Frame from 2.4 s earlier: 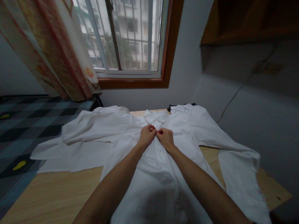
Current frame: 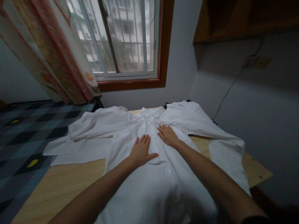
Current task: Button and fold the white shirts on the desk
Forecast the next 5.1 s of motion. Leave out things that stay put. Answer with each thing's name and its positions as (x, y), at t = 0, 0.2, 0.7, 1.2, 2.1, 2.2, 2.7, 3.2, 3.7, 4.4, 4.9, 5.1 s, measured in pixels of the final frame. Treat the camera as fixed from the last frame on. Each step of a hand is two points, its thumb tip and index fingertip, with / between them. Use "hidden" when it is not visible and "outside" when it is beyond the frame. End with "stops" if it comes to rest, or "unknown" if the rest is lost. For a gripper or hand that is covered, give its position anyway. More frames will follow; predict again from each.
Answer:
left hand: (158, 153)/(152, 138) (158, 156)/(151, 138) (163, 196)/(154, 180) (163, 195)/(158, 184) (168, 200)/(161, 190) (172, 197)/(164, 184) (164, 194)/(160, 199) (154, 141)/(154, 142) (154, 139)/(153, 140) stops
right hand: (159, 133)/(157, 128) (155, 138)/(157, 132) (157, 145)/(160, 143) (160, 141)/(159, 142) (162, 139)/(161, 141) (162, 139)/(161, 141) (162, 139)/(161, 141) (162, 140)/(161, 141) (157, 140)/(158, 139) (157, 138)/(156, 138) (157, 137)/(154, 136) (157, 137)/(155, 136)

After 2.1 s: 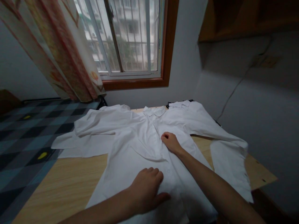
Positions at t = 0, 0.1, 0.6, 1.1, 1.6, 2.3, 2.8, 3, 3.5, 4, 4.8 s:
left hand: (167, 197)/(160, 187) (171, 194)/(163, 181) (163, 191)/(159, 195) (155, 140)/(155, 140) (154, 137)/(154, 138) (154, 136)/(154, 139) stops
right hand: (163, 138)/(162, 140) (163, 138)/(162, 140) (163, 138)/(162, 140) (163, 138)/(161, 140) (157, 138)/(159, 137) (158, 137)/(156, 137) (158, 136)/(155, 134) (158, 136)/(156, 134) stops

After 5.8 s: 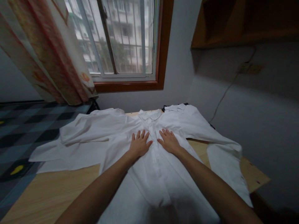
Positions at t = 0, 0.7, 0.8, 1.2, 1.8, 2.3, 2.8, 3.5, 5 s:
left hand: (152, 141)/(149, 133) (147, 135)/(148, 131) (149, 142)/(150, 139) outside/(164, 211) (143, 206)/(141, 211) (149, 178)/(152, 168) (153, 172)/(153, 157) (150, 157)/(151, 158) (154, 156)/(152, 159)
right hand: (158, 140)/(160, 132) (159, 140)/(159, 137) (161, 157)/(161, 148) (179, 218)/(171, 203) (179, 213)/(177, 207) (176, 214)/(179, 221) (173, 183)/(173, 183) (152, 155)/(153, 153) (156, 157)/(157, 158)

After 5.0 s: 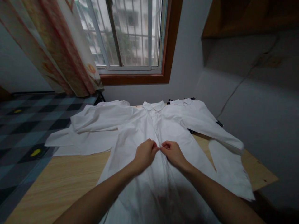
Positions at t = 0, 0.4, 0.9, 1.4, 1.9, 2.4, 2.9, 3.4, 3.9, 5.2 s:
white button-up shirt: (160, 156) (160, 155) (160, 156) (159, 155) (159, 155) (160, 153) (158, 140) stops
left hand: (158, 148)/(156, 150) (157, 147)/(157, 151) (158, 148)/(157, 153) (158, 147)/(157, 152) (157, 145)/(157, 150) (156, 146)/(156, 140) (154, 136)/(154, 129) (161, 198)/(156, 185) (159, 171)/(159, 166) (162, 162)/(160, 166)
right hand: (160, 148)/(161, 149) (161, 148)/(160, 148) (159, 146)/(160, 149) (159, 149)/(159, 151) (160, 147)/(161, 150) (167, 140)/(167, 133) (162, 131)/(162, 124) (162, 182)/(162, 175) (169, 166)/(169, 168) (166, 163)/(162, 165)

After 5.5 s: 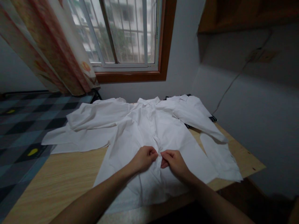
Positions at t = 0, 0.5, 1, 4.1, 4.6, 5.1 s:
white button-up shirt: (154, 138) (154, 137) (154, 137) (153, 144) (154, 146) (154, 146)
left hand: (156, 155)/(155, 159) (159, 154)/(158, 161) (157, 155)/(155, 160) (61, 136)/(73, 135) (36, 142)/(30, 141) unknown
right hand: (159, 153)/(159, 160) (159, 157)/(159, 159) (160, 157)/(161, 160) (178, 148)/(175, 139) stops

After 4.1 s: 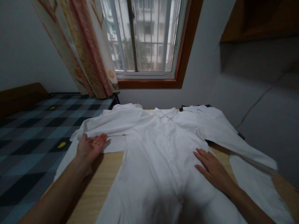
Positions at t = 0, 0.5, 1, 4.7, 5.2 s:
white button-up shirt: (168, 156) (169, 158) (169, 157) (182, 152) (159, 156)
left hand: (88, 134)/(97, 135) (69, 137)/(65, 136) unknown

